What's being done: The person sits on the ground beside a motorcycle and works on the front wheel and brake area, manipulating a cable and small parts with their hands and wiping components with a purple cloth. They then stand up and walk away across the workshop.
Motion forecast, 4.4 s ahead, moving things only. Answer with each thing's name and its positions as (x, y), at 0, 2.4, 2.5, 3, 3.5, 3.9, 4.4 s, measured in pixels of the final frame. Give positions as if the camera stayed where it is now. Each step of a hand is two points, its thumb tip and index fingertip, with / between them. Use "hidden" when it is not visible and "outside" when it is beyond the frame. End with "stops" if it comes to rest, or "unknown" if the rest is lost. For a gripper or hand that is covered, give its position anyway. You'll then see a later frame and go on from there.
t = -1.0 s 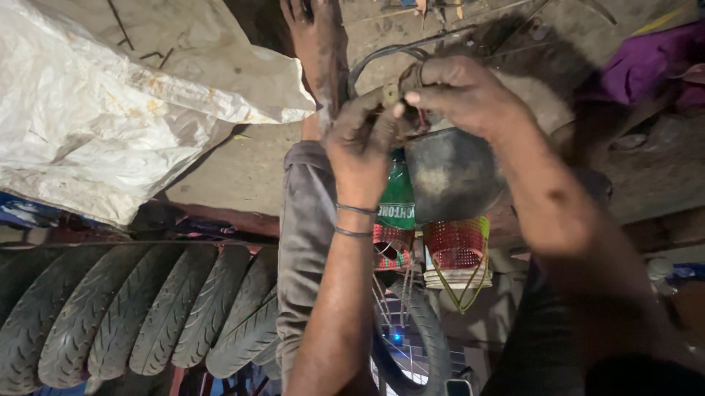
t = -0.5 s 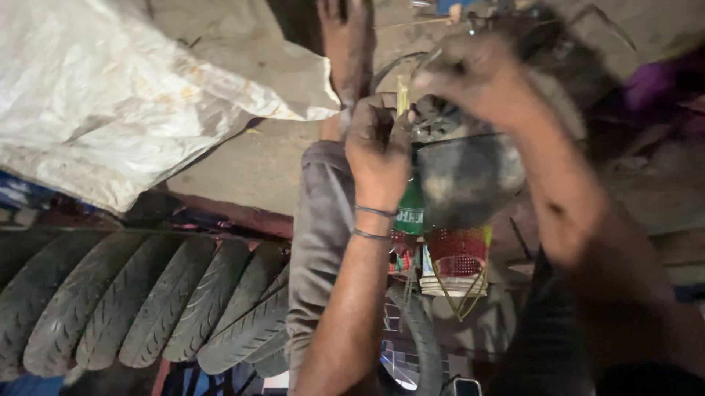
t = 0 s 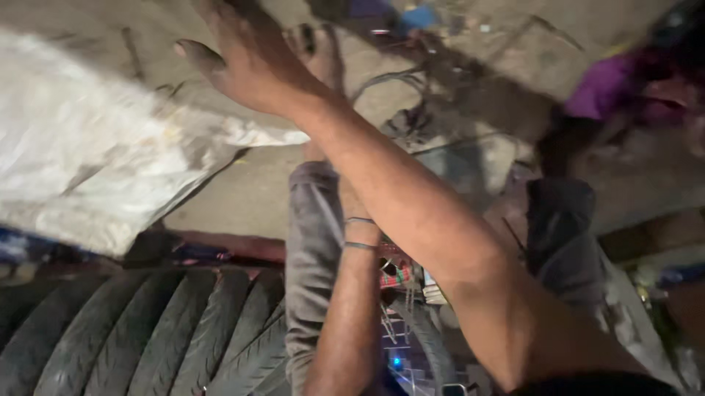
coiled black cable: (388, 79) (388, 79) (388, 79) (388, 79) (388, 79) (374, 84) (373, 79)
left hand: (387, 163)/(375, 146) (419, 150)/(414, 137) (419, 150)/(414, 137) (414, 168)/(405, 148) (429, 201)/(420, 177) (431, 196)/(417, 177) (435, 191)/(412, 176)

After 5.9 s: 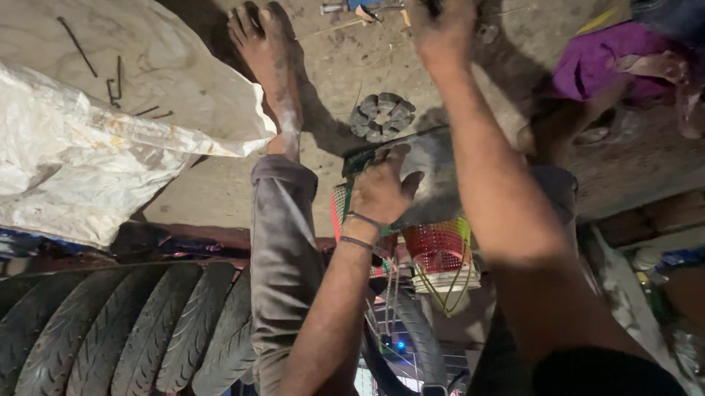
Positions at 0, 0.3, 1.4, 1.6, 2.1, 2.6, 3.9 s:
right hand: (412, 1)/outside outside (351, 25)/(365, 4) (357, 24)/(355, 17) (388, 10)/outside (339, 27)/(355, 2) (376, 37)/(383, 12)

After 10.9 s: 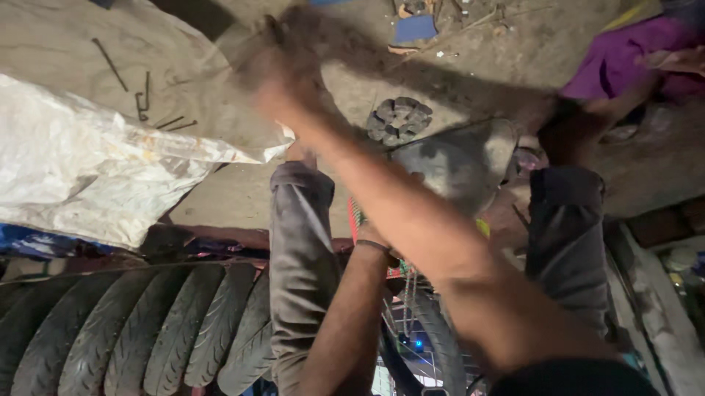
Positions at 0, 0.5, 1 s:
long thin metal rod: (273, 31) (134, 91) (134, 91)
left hand: (423, 205)/(420, 179) (434, 185)/(423, 154) (430, 190)/(419, 161)
right hand: (249, 63)/(271, 13) outside (405, 6)/outside

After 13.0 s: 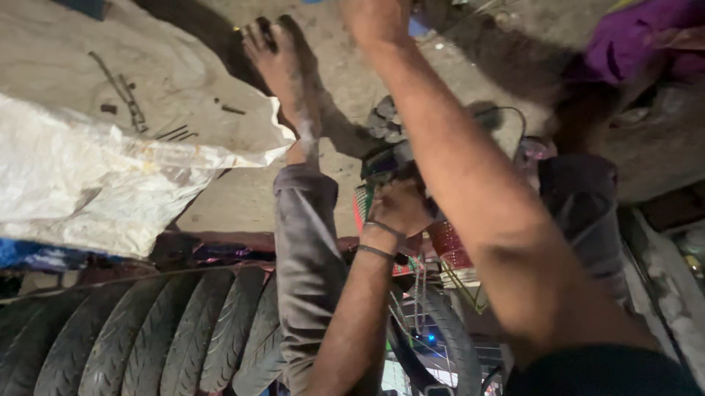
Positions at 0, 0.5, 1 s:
left hand: (436, 208)/(426, 187) (440, 196)/(430, 158) (425, 200)/(418, 168)

